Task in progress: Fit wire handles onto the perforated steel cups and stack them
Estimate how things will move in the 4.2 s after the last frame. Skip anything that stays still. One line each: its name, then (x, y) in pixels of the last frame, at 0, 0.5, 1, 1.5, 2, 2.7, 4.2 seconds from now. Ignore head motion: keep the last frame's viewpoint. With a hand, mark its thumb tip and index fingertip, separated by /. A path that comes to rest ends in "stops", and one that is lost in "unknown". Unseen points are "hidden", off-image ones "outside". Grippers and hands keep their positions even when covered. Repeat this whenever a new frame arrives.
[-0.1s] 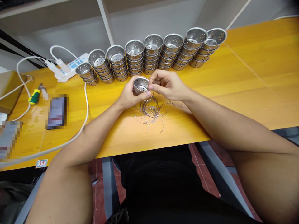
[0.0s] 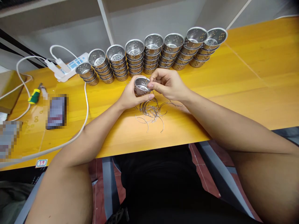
perforated steel cup: (142, 86) (143, 86) (141, 85) (141, 84) (144, 85) (171, 75) (175, 72)
perforated steel cup: (97, 58) (97, 58) (97, 58) (97, 58) (97, 58) (97, 58) (114, 51)
left hand: (151, 100)/(146, 80) (151, 97)/(146, 79) (149, 98)/(144, 77) (148, 97)/(143, 76) (149, 101)/(143, 72) (140, 88)/(134, 68) (125, 70)/(108, 39)
right hand: (146, 90)/(150, 86) (143, 91)/(150, 87) (148, 83)/(148, 81) (146, 92)/(145, 88) (144, 101)/(139, 76) (167, 83)/(167, 69) (152, 91)/(147, 85)

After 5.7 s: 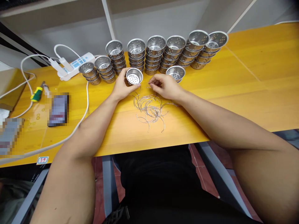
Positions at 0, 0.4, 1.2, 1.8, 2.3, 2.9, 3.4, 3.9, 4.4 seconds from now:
perforated steel cup: (134, 77) (139, 81) (135, 78) (137, 73) (140, 76) (146, 82) stops
curved wire handle: (149, 86) (151, 75) (150, 77) (150, 74) (151, 71) (150, 77) (150, 77) (150, 78) (149, 80)
left hand: (139, 89)/(132, 70) (142, 94)/(137, 73) (140, 90)/(134, 70) (144, 85)/(136, 65) (145, 87)/(139, 68) (147, 94)/(145, 73) (148, 95)/(147, 74) (151, 100)/(148, 74) (150, 94)/(147, 76)
right hand: (148, 86)/(148, 86) (148, 75)/(151, 77) (146, 78)/(148, 77) (151, 75)/(151, 74) (152, 72)/(151, 73) (143, 78)/(150, 78) (143, 77)/(151, 77) (143, 77)/(151, 78) (147, 79)/(149, 79)

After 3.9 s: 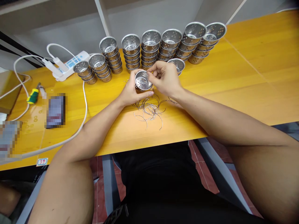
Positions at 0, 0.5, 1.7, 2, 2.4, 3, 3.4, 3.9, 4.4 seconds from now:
perforated steel cup: (143, 82) (141, 82) (141, 81) (138, 79) (137, 79) (162, 58) (177, 61) (185, 60) (186, 59)
left hand: (148, 99)/(144, 71) (147, 92)/(144, 74) (145, 94)/(141, 73) (143, 91)/(137, 70) (143, 91)/(138, 68) (145, 94)/(139, 69) (142, 89)/(137, 69) (127, 74)/(124, 63) unknown
right hand: (138, 75)/(147, 76) (141, 76)/(145, 77) (145, 76)/(145, 75) (143, 83)/(143, 77) (139, 94)/(138, 85) (152, 75)/(157, 46) (171, 71)/(177, 50) (174, 60)/(183, 43) (155, 73)/(155, 71)

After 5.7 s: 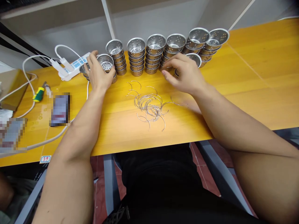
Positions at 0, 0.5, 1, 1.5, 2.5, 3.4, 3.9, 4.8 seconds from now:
perforated steel cup: (105, 63) (131, 68) (138, 81) (137, 80) (146, 92) (145, 83) stops
curved wire handle: hidden hidden (146, 97) (152, 80) (150, 83) (151, 75) (150, 79) (149, 82)
left hand: (109, 68)/(98, 54) (141, 80)/(127, 53) (147, 92)/(139, 74) (146, 91)/(139, 73) (153, 104)/(151, 85) (149, 98)/(144, 73) (153, 98)/(145, 76) (151, 97)/(147, 78)
right hand: (161, 73)/(154, 67) (146, 103)/(143, 91) (148, 96)/(147, 98) (153, 82)/(157, 81) (148, 83)/(149, 85) (147, 80)/(149, 80) (144, 80)/(146, 79) (148, 89)/(153, 86)

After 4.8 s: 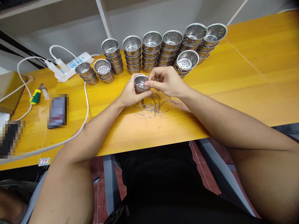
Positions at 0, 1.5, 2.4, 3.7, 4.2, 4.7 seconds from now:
perforated steel cup: (181, 71) (181, 71) hidden hidden hidden (214, 69)
perforated steel cup: (187, 61) (187, 61) (187, 61) hidden hidden (222, 63)
perforated steel cup: (142, 85) (139, 81) (152, 72) hidden hidden (235, 52)
left hand: (149, 96)/(144, 77) (144, 94)/(138, 71) (148, 98)/(141, 67) (145, 94)/(142, 76) stops
right hand: (144, 89)/(150, 84) (144, 86)/(143, 80) (148, 86)/(148, 57) unknown

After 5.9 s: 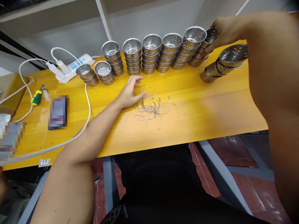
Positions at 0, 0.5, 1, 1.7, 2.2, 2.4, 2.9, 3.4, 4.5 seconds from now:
perforated steel cup: hidden hidden (179, 67) (139, 70) (158, 71) (158, 76) (161, 68) (134, 76) (128, 74)
perforated steel cup: hidden hidden (173, 75) (136, 78) (154, 78) (154, 82) stops
short stack of perforated steel cups: hidden hidden (170, 82) (135, 85) (136, 79) stops
left hand: (144, 95)/(143, 79) (144, 95)/(143, 80) (145, 96)/(144, 81) (144, 89)/(136, 72) (142, 88)/(132, 69) (141, 88)/(131, 70) (145, 91)/(136, 66) (141, 86)/(123, 58) (137, 86)/(120, 61)

